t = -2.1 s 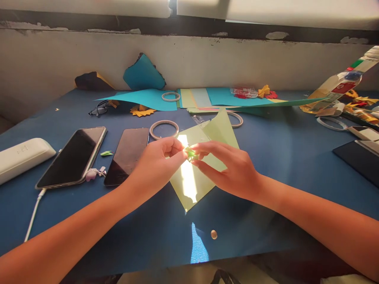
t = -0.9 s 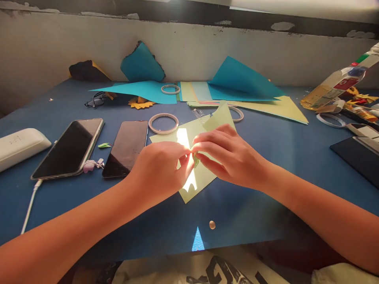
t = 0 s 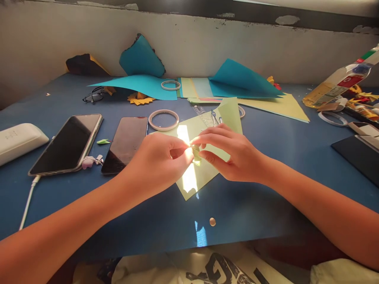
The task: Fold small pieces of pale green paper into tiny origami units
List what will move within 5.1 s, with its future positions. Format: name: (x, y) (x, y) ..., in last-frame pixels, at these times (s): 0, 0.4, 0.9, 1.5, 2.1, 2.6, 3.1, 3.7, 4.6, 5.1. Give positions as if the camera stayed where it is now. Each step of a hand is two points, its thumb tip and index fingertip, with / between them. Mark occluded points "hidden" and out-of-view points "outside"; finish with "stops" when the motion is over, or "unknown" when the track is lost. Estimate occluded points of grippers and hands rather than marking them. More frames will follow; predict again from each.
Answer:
small folded pale green paper piece: (195, 154) (191, 156) (190, 148) (191, 148) (192, 149) (190, 152) (190, 165) stops
left hand: (189, 153)/(186, 171) (183, 155)/(176, 169) (192, 151)/(193, 161) (194, 149)/(193, 162) (193, 151)/(193, 162) (190, 153)/(186, 167) (158, 128)/(160, 133) (166, 127)/(165, 133) stops
right hand: (202, 151)/(194, 149) (196, 152)/(193, 155) (198, 148)/(193, 148) (199, 149)/(192, 146) (199, 151)/(192, 151) (194, 155)/(192, 155) (192, 138)/(187, 143) (176, 133)/(174, 138) (175, 130)/(173, 135) (180, 136)/(180, 141)

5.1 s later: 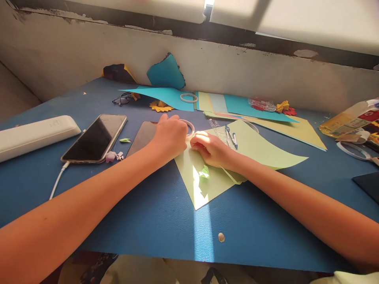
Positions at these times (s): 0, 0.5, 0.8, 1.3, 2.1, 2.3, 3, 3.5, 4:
thin roll of double-sided tape: (182, 129) (182, 130) (183, 131) (185, 134) (184, 137) (183, 137) (179, 135) stops
left hand: (182, 136)/(181, 142) (182, 137)/(183, 141) (185, 139)/(185, 143) (188, 141)/(187, 145) (192, 141)/(189, 146) (193, 137)/(189, 144) (201, 167)/(200, 173) (202, 168)/(198, 173) (206, 152)/(208, 158)
right hand: (195, 144)/(194, 149) (221, 136)/(211, 139) (221, 135)/(213, 138) (210, 143)/(207, 143) (210, 149)/(207, 147) (215, 159)/(213, 155) (210, 167)/(207, 147) (213, 168)/(210, 145) (224, 158)/(214, 150)

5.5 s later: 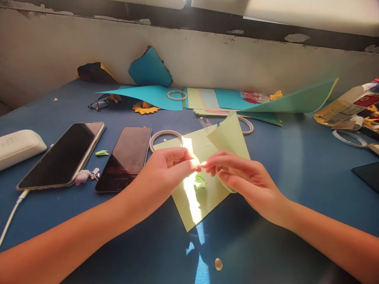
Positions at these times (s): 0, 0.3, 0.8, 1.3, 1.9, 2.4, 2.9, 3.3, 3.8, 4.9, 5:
small folded pale green paper piece: (200, 182) (200, 182) (200, 182) (200, 182) (200, 182) (200, 182) (200, 182) (200, 182) (199, 142) (193, 180) (193, 180)
left hand: (199, 161)/(195, 180) (199, 162)/(192, 179) (198, 164)/(194, 176) (187, 153)/(179, 171) (190, 154)/(198, 159) (196, 159)/(202, 159) (198, 159)/(204, 163) (186, 132)/(184, 134) (199, 148)/(199, 151) (199, 166)/(195, 177) (199, 169)/(202, 175)
right hand: (222, 171)/(204, 171) (222, 172)/(203, 171) (222, 172)/(204, 169) (231, 166)/(217, 159) (230, 169)/(221, 169) (227, 168)/(207, 163) (225, 168)/(205, 160) (217, 154)/(225, 161) (221, 152)/(228, 154) (226, 184)/(198, 177) (226, 185)/(199, 177)

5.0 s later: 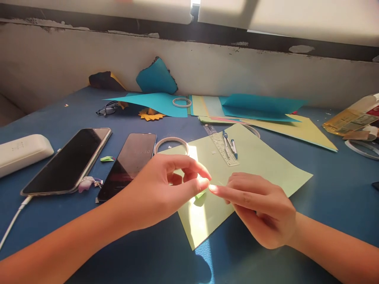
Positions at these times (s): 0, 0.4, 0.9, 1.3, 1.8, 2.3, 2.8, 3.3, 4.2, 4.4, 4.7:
small folded pale green paper piece: (201, 193) (201, 193) (201, 193) (201, 193) (201, 193) (201, 193) (201, 193) (210, 188) (216, 183) (217, 187) (219, 191)
left hand: (208, 180)/(210, 187) (203, 182)/(217, 191) (206, 184)/(203, 196) (209, 182)/(201, 197) (209, 183)/(197, 196) (205, 183)/(212, 191) (196, 175)/(197, 176) (198, 179)/(200, 185) (212, 177)/(211, 178) (209, 181)/(217, 177) (213, 181)/(217, 177)
right hand: (236, 199)/(208, 190) (235, 199)/(209, 188) (236, 205)/(209, 195) (236, 206)/(209, 194) (242, 199)/(221, 183) (222, 190)/(219, 183) (222, 176)/(218, 175) (214, 184)/(216, 149) (222, 180)/(222, 150) (222, 181)/(225, 148) (222, 182)/(228, 146)

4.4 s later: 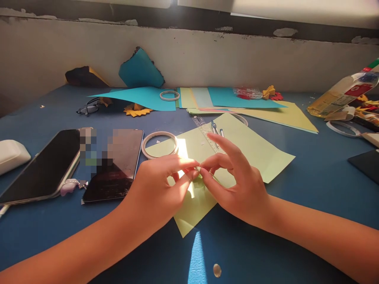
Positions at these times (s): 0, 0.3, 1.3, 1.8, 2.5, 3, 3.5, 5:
small folded pale green paper piece: (198, 177) (200, 180) (195, 178) (196, 181) (201, 181) (203, 185) (208, 183) (205, 181)
left hand: (194, 171)/(203, 167) (198, 171)/(203, 167) (188, 173)/(194, 169) (188, 175)/(199, 173) (194, 178)/(204, 182) (196, 179)/(206, 185) (196, 177)/(202, 181) (206, 179)/(219, 195)
right hand: (207, 171)/(206, 137) (207, 171)/(208, 135) (204, 173)/(210, 134) (206, 172)/(212, 137) (208, 171)/(213, 135) (210, 174)/(209, 142) (215, 171)/(211, 135) (212, 174)/(208, 140)

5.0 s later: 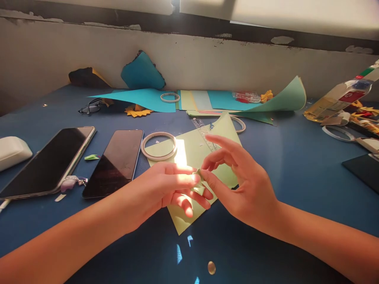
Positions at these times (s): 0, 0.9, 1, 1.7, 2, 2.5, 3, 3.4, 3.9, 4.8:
small folded pale green paper piece: (200, 177) (193, 183) (193, 183) (199, 196) (200, 197) (199, 197) (200, 193) (200, 187) (202, 188) (197, 178)
left hand: (202, 178)/(214, 193) (200, 175)/(206, 194) (199, 175)/(207, 194) (190, 186)/(193, 200) (190, 185)/(193, 201) (190, 189)/(189, 206) (192, 186)/(187, 211) (194, 184)/(194, 200) (196, 189)/(197, 205) (190, 179)/(190, 197)
right hand: (208, 173)/(205, 140) (203, 191)/(196, 173) (200, 194)/(195, 173) (208, 216)/(201, 187) (205, 213)/(201, 188) (207, 212)/(202, 190) (214, 182)/(204, 177) (208, 182)/(202, 182) (210, 177)/(203, 180) (206, 175)/(205, 174)

